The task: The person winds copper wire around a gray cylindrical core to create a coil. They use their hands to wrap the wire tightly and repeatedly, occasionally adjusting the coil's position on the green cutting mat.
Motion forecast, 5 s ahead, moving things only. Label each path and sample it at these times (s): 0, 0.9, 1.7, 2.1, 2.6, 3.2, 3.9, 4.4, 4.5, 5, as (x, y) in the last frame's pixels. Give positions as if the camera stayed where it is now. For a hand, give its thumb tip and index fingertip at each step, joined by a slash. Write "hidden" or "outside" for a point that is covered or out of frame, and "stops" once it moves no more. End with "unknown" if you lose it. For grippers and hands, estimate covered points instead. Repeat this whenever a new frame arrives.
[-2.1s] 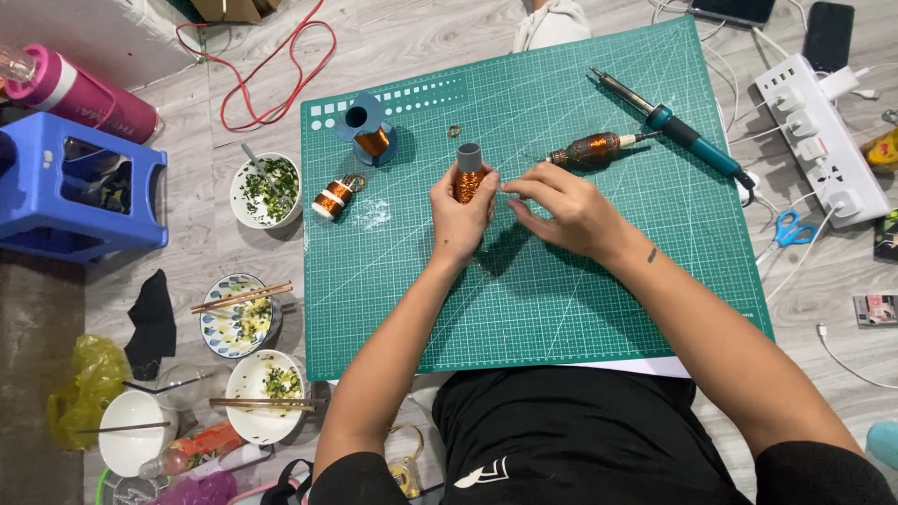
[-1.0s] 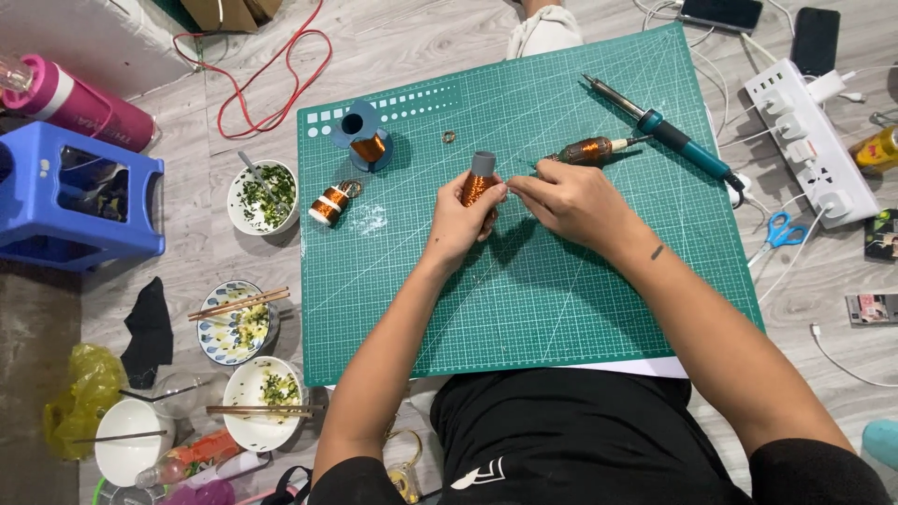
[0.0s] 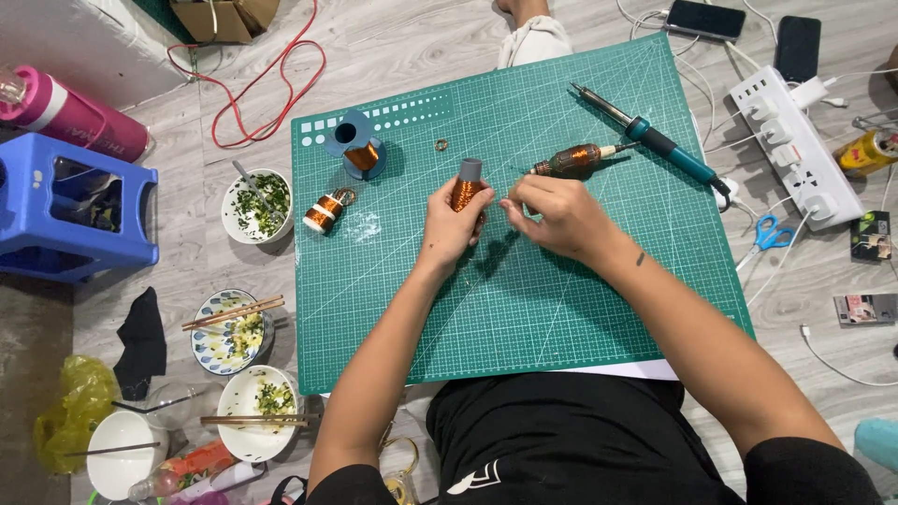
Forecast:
gray tube wound with copper wire: (464, 191) (461, 189) (470, 196) (471, 196) (471, 196) (480, 202) (479, 201) (477, 202) (477, 203) (484, 208)
left hand: (488, 192)/(485, 192) (482, 188)/(481, 188) (499, 199)/(493, 194) (500, 199)/(494, 194) (501, 200)/(494, 196) (510, 208)/(502, 201) (511, 207)/(503, 201) (509, 206)/(501, 199) (507, 207)/(500, 201) (516, 213)/(508, 206)
right hand: (505, 201)/(514, 206) (510, 212)/(542, 232) (511, 181)/(505, 172) (513, 186)/(507, 182) (525, 166)/(521, 175) (532, 180)/(564, 219) (547, 176)/(519, 152) (520, 170)/(520, 144) (531, 158)/(541, 157) (543, 169)/(557, 196)

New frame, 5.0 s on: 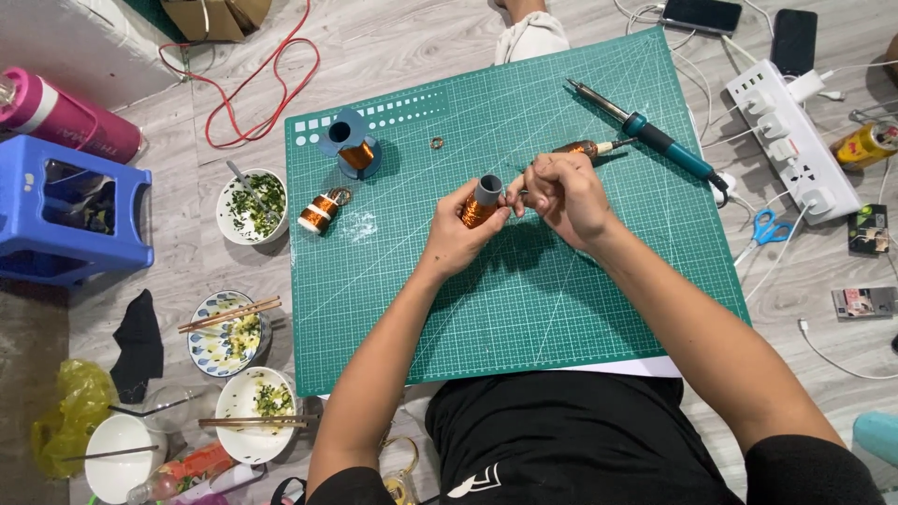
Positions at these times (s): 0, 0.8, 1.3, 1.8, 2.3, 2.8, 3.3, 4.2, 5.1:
gray tube wound with copper wire: (480, 205) (470, 200) (475, 199) (470, 198) stops
left hand: (512, 210)/(504, 203) (501, 207)/(496, 201) (508, 205)/(498, 199) (503, 204)/(496, 197) (496, 193)/(490, 193) (491, 188)/(485, 188) (502, 192)/(492, 192) stops
right hand: (539, 166)/(553, 192) (519, 178)/(544, 179) (520, 168)/(513, 150) (519, 170)/(509, 149) (499, 201)/(489, 184) (498, 206)/(490, 188) (504, 209)/(498, 193) (504, 198)/(492, 192) (504, 202)/(502, 195)

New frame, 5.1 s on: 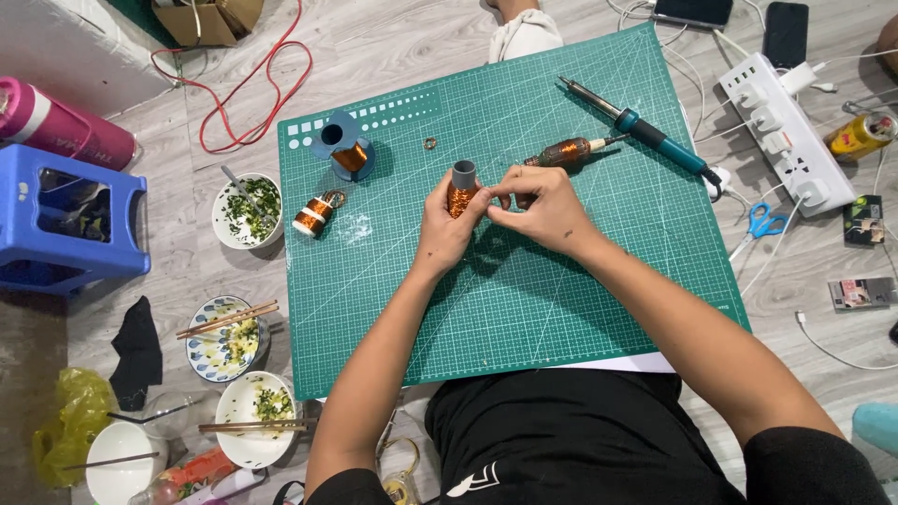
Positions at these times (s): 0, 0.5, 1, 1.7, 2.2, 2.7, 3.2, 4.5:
left hand: (499, 190)/(491, 192) (497, 192)/(491, 197) (495, 199)/(488, 198) (485, 192)/(479, 187) (480, 189)/(472, 187) (449, 174)/(455, 174) stops
right hand: (498, 202)/(496, 195) (493, 202)/(494, 198) (500, 207)/(499, 196) (499, 180)/(494, 168) (516, 161)/(506, 149) (517, 159)/(512, 153) (475, 211)/(474, 191) (507, 170)/(509, 179)

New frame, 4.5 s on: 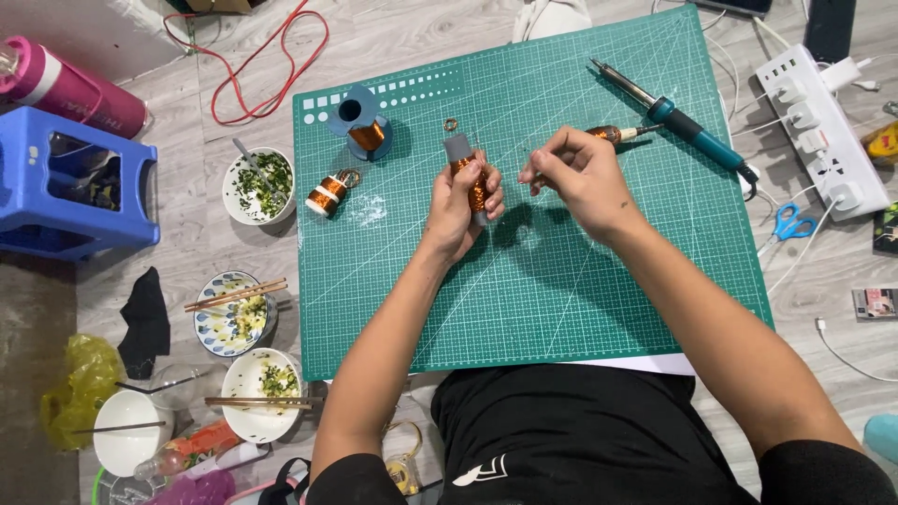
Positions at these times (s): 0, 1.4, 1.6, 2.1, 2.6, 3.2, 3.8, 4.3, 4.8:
gray tube wound with copper wire: (469, 180) (485, 184) (485, 184) (485, 186) (485, 187) (460, 178) (421, 168) stops
left hand: (475, 156)/(481, 162) (501, 174)/(504, 175) (504, 178)/(505, 176) (500, 170)/(505, 173) (499, 167)/(507, 173) (464, 155)/(469, 159) (420, 147)/(423, 147) (411, 143)/(415, 145) (418, 145)/(418, 147)
right hand: (534, 156)/(536, 165) (529, 184)/(513, 158) (526, 187)/(507, 162) (529, 171)/(518, 166) (532, 176)/(523, 164) (536, 167)/(530, 128) (495, 232)/(478, 182) (531, 186)/(525, 162) (499, 229)/(489, 209)

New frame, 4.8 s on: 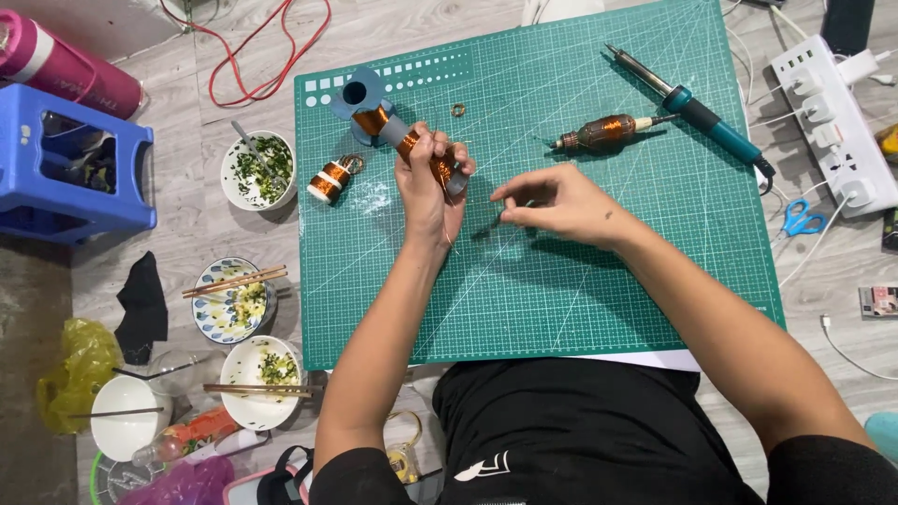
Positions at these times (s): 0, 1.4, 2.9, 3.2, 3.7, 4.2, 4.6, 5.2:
gray tube wound with copper wire: (425, 156) (396, 150) (442, 159) (460, 162) (461, 158) (459, 158) (454, 155) (445, 153)
left hand: (424, 132)/(424, 133) (400, 125)/(399, 129) (452, 146)/(447, 144) (476, 153)/(470, 151) (483, 147)/(480, 145) (487, 153)/(480, 149) (482, 151)/(477, 147) (472, 146)/(462, 143)
right hand: (507, 221)/(496, 200) (550, 132)/(549, 134) (529, 174)/(515, 140) (516, 183)/(516, 184) (567, 131)/(579, 166) (585, 123)/(573, 74) (571, 118)/(557, 126) (583, 121)/(572, 78)

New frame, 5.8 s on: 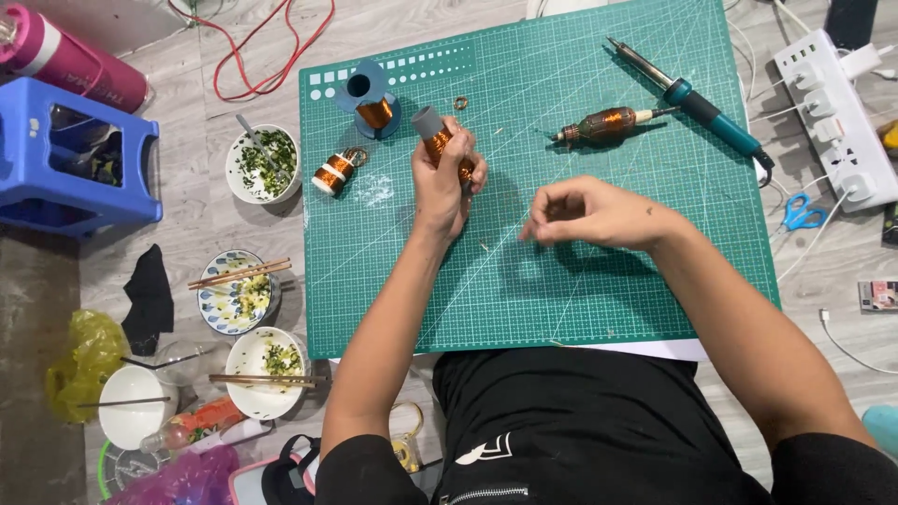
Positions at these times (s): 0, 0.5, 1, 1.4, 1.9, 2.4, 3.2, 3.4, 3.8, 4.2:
gray tube wound with copper wire: (442, 146) (438, 145) (444, 143) (445, 144) (442, 140) (449, 142) (432, 134) (428, 135) stops
left hand: (462, 130)/(458, 129) (456, 128)/(449, 128) (466, 130)/(461, 128) (470, 132)/(465, 134) (472, 135)/(465, 130) (483, 141)/(477, 136) (464, 129)/(458, 126) (459, 130)/(451, 125) (458, 126)/(449, 123) (452, 123)/(447, 121)
right hand: (535, 237)/(538, 238) (565, 165)/(576, 168) (591, 148)/(578, 151) (592, 149)/(588, 146) (689, 141)/(691, 129) (783, 139)/(790, 124) (758, 190)/(775, 143) (738, 160)/(741, 166) (824, 131)/(807, 159) (799, 147)/(833, 76)

